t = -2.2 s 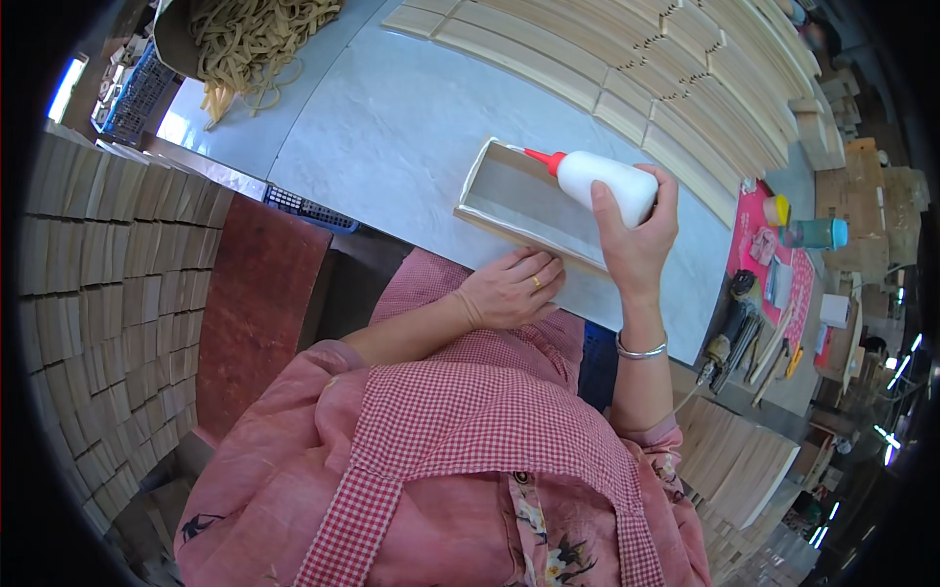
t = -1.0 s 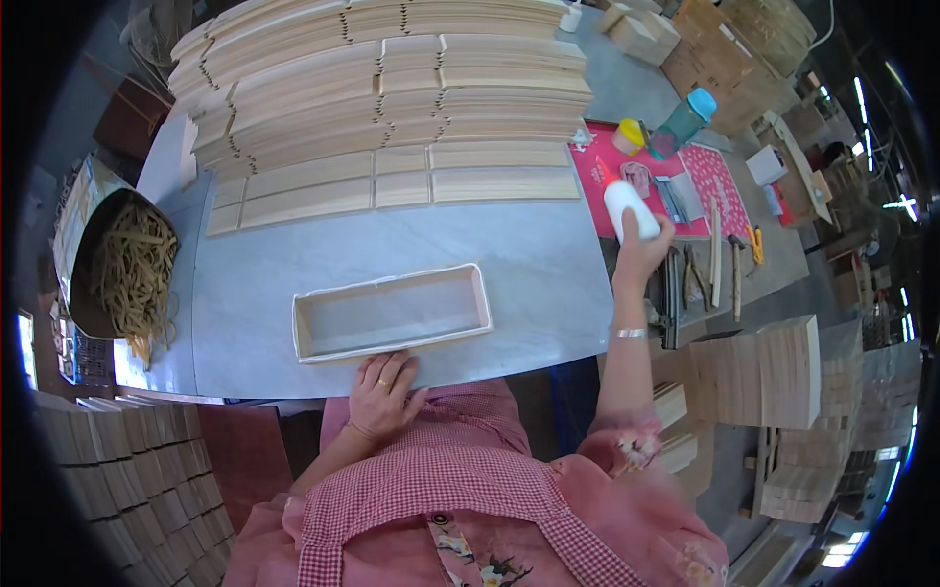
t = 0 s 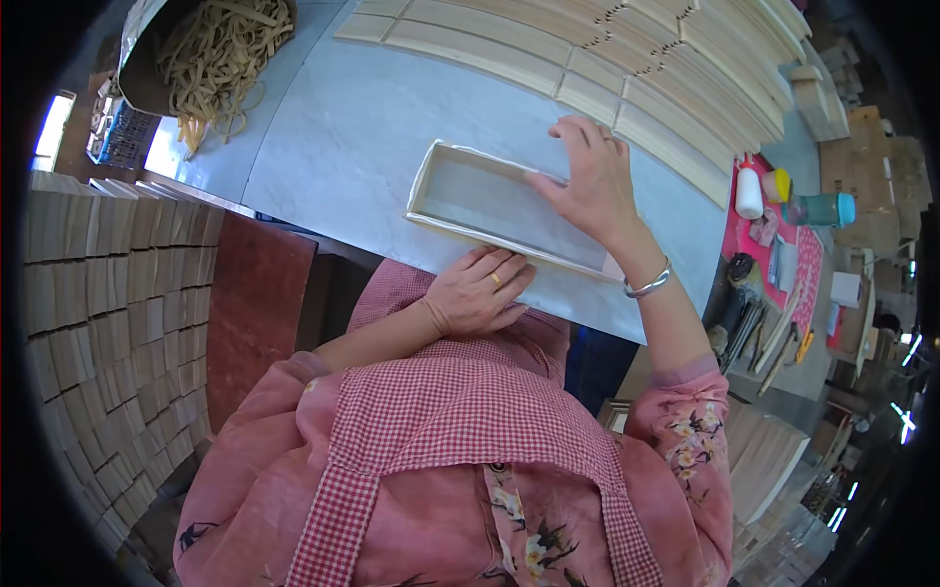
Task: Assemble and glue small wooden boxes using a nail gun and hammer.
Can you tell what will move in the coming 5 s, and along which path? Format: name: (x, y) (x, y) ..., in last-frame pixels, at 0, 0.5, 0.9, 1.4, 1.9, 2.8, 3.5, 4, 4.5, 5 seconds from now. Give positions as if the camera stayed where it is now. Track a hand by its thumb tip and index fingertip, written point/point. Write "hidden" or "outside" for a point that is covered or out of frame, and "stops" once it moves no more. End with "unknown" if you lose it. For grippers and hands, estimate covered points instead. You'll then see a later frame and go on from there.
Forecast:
wide wooden panel: hidden hidden hidden hidden hidden (641, 426) (733, 446) (535, 264) (566, 184) (775, 357)
left hand: (522, 303)/(531, 267) (528, 301)/(534, 267) (530, 303)/(536, 270) (523, 307)/(526, 273) (502, 299)/(508, 268) (487, 277)/(501, 250) (498, 305)/(522, 283) (459, 239)/(475, 222) (392, 219)/(387, 192) (377, 201)/(375, 180)
right hand: (541, 172)/(554, 134) (539, 178)/(552, 139) (529, 180)/(541, 141) (601, 141)/(618, 112) (764, 236)/(772, 233) (658, 421)/(655, 436) (684, 422)/(699, 442) (579, 354)/(601, 294) (625, 270)/(651, 208) (738, 359)/(748, 376)

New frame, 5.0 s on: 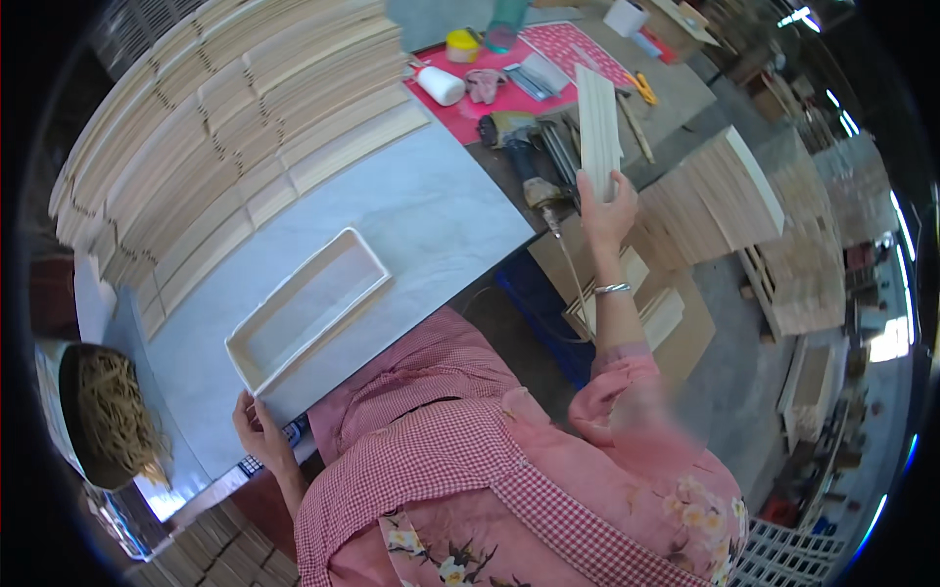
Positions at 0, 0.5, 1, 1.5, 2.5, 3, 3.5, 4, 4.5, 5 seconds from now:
wide wooden panel: (598, 134) (646, 273) (624, 287) stops
narrower wooden panel: (661, 317) (661, 317) (657, 323) (718, 302) (260, 341) (280, 338) (287, 330) (299, 318) (298, 320) (307, 311)
left hand: (256, 401)/(246, 391) (235, 397)/(225, 391) (220, 401)/(215, 394) (224, 409)/(209, 398) (241, 377)/(238, 359) (270, 391)/(262, 385) (266, 394)/(258, 388) (265, 396)/(257, 390) (265, 399)/(258, 393) (256, 405)/(251, 400)
right hand: (575, 176)/(606, 170) (621, 281)/(637, 299) (629, 326)/(639, 348) (678, 311)/(682, 323) (373, 280)/(326, 249) (381, 280)/(340, 252) (382, 284)/(355, 261) (399, 266)/(391, 250) (414, 267)/(410, 266) (402, 275)/(403, 268)

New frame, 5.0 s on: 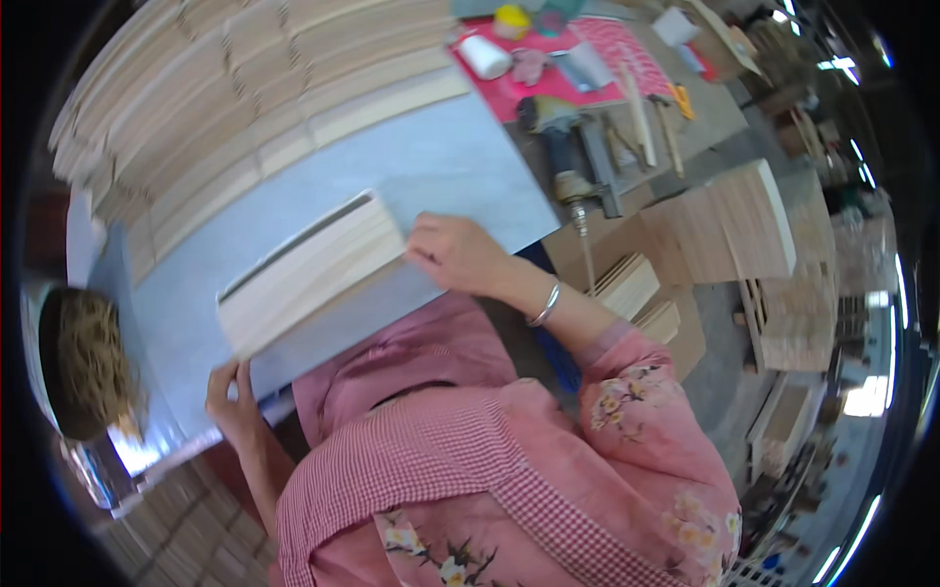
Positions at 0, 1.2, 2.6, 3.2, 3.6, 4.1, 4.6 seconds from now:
thin wooden strip: hidden (651, 79) (296, 238) (298, 236) (298, 228) (300, 234) (304, 237)
left hand: (243, 369)/(238, 363) (157, 314)/(159, 306) (231, 293)/(229, 285) (233, 293)/(230, 285) (228, 279)/(227, 273) (228, 285)/(234, 282) (225, 298)/(231, 294)
right hand: (420, 250)/(421, 244) (656, 151)/(664, 145) (391, 180)/(380, 177) (391, 183)/(379, 181) (389, 169)/(382, 163) (396, 175)/(395, 170) (407, 177)/(403, 175)

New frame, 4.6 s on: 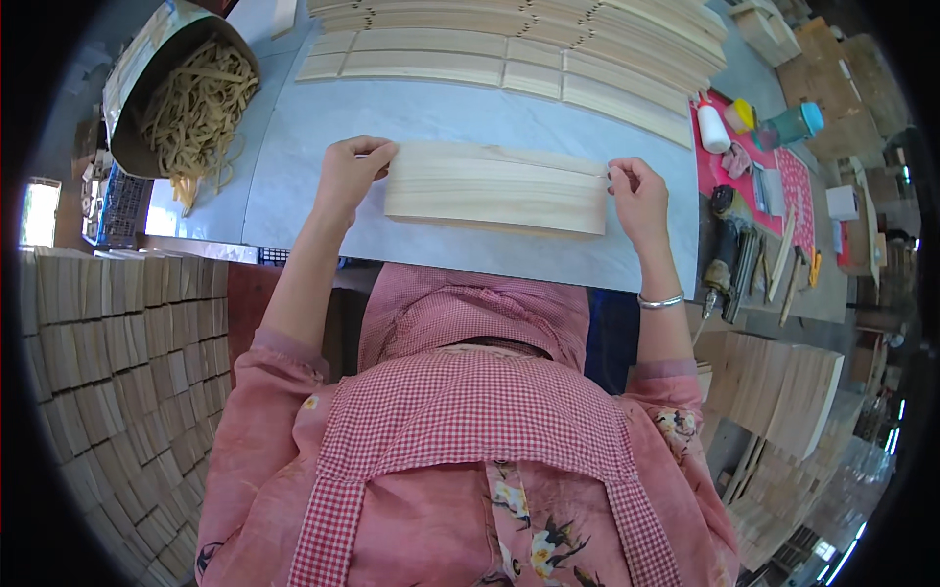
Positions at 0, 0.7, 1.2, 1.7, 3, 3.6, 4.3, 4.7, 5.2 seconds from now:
narrower wooden panel: (496, 198) (496, 194) (497, 191) (506, 187) (513, 195) (516, 189) (513, 182) (520, 184) (511, 180)
thin wooden strip: (502, 154) (499, 156) (582, 167) (581, 167) (578, 164) (581, 166) (578, 168) stops
left hand: (391, 148)/(395, 149) (389, 171)/(382, 161) (549, 235)/(552, 187) (552, 233)/(568, 179) (545, 231)/(573, 173) (548, 233)/(576, 175) (543, 234)/(577, 177) (552, 235)/(576, 170) (543, 230)/(569, 171)
right hand: (613, 174)/(609, 170) (599, 193)/(602, 180) (594, 201)/(603, 185) (589, 201)/(596, 185) (598, 247)/(598, 236) (596, 244)/(598, 245) (586, 198)/(586, 197) (574, 189)/(585, 173) (569, 184)/(578, 171)

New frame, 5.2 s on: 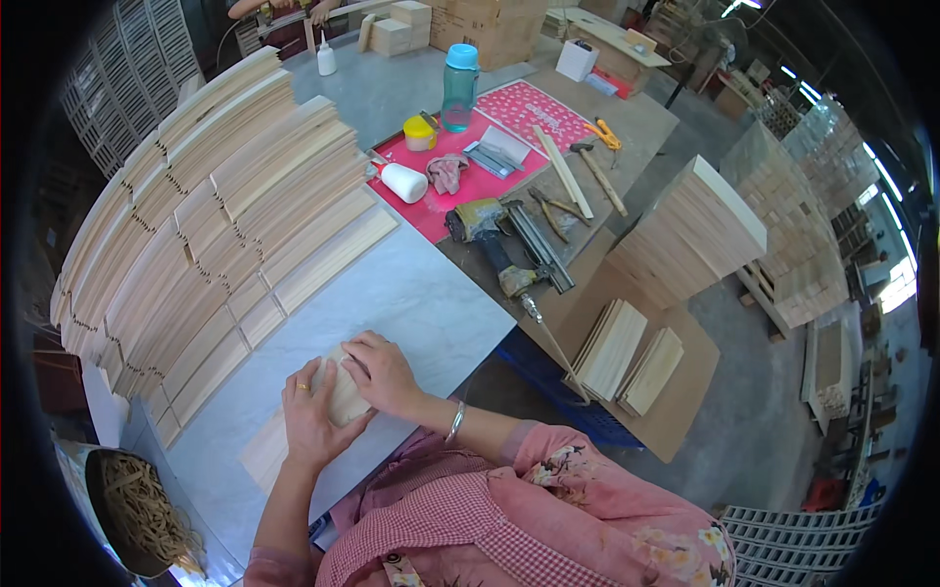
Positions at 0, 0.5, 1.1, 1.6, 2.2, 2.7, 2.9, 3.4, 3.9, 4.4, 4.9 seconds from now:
rectangular wooden box frame: hidden hidden hidden hidden hidden hidden hidden hidden hidden (351, 429) (363, 404)
narrower wooden panel: (304, 423) (313, 429) (324, 424) (324, 422) (325, 425) (324, 425) (324, 427) (326, 426) (325, 425) (326, 410) (346, 384)
thin wooden strip: (332, 355) (329, 356) (288, 403) (289, 402) (292, 404) (292, 403) (293, 406) (295, 405) (295, 405) (301, 389) (320, 358)
yellow pneumatic nail gun: (499, 245) (493, 239) (449, 346) (428, 371) (401, 361) (398, 355) (389, 348) (357, 320) (351, 319) (413, 337) (408, 362)
left hand: (366, 413)/(333, 364) (366, 415)/(333, 363) (374, 393)/(327, 346) (376, 392)/(330, 348) (376, 396)/(330, 350) (374, 392)/(327, 353) (372, 393)/(324, 356) (376, 397)/(329, 354) (382, 403)/(329, 355) (309, 456)/(270, 417) (335, 423)/(293, 380)
right hand: (346, 367)/(343, 350) (497, 263)/(506, 237) (473, 370)/(478, 358) (452, 402)/(456, 389) (420, 392)/(433, 384) (416, 385)/(432, 383) (411, 379)/(428, 377) (379, 347)/(400, 344) (378, 349)/(399, 340) (436, 362)/(451, 356) (432, 390)/(450, 384)

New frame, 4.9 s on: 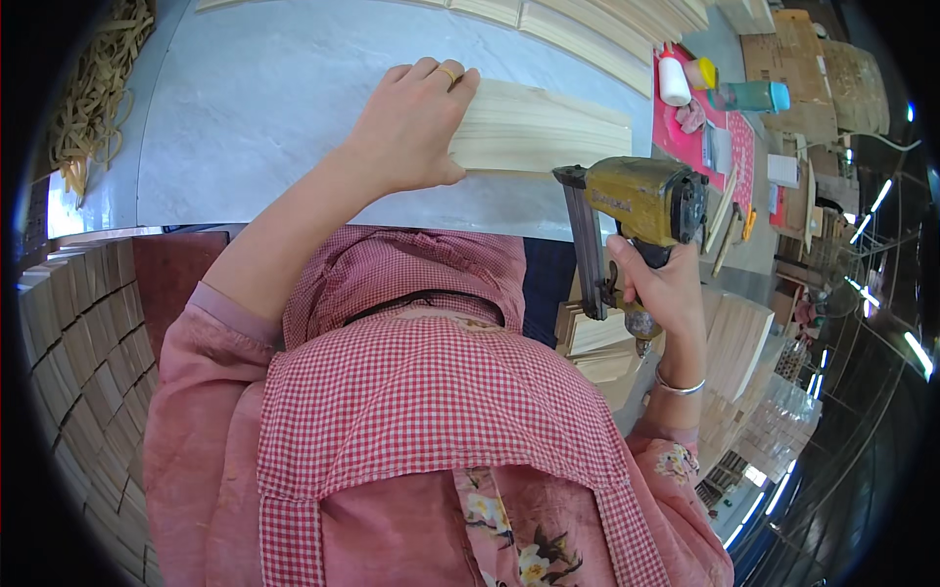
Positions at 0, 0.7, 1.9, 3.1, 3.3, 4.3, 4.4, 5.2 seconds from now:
rectangular wooden box frame: (507, 169) (423, 135) (429, 140) (435, 151) (434, 150) (422, 126) (421, 125) (418, 118)
narrower wooden panel: (517, 138) (519, 132) (453, 149) (477, 146) (476, 146) (553, 146) stops
thin wooden strip: (526, 94) (522, 90) (485, 88) (445, 92) (445, 92) (552, 97) (546, 99) (557, 102)
yellow pneumatic nail gun: (637, 207) (624, 204) (541, 153) (547, 78) (546, 77) (647, 122) (639, 118) (673, 130)
left hand: (447, 151)/(470, 75) (425, 156)/(451, 75) (424, 171)/(458, 61) (439, 102)/(422, 86) (437, 103)/(418, 86) (518, 171)/(538, 109) stops
right hand: (615, 241)/(620, 251) (593, 245)/(605, 235) (511, 216)/(529, 197) (525, 127)/(545, 112) (525, 125)/(546, 113) (624, 160)/(633, 174) (620, 154)/(629, 168) (650, 161)/(658, 173)

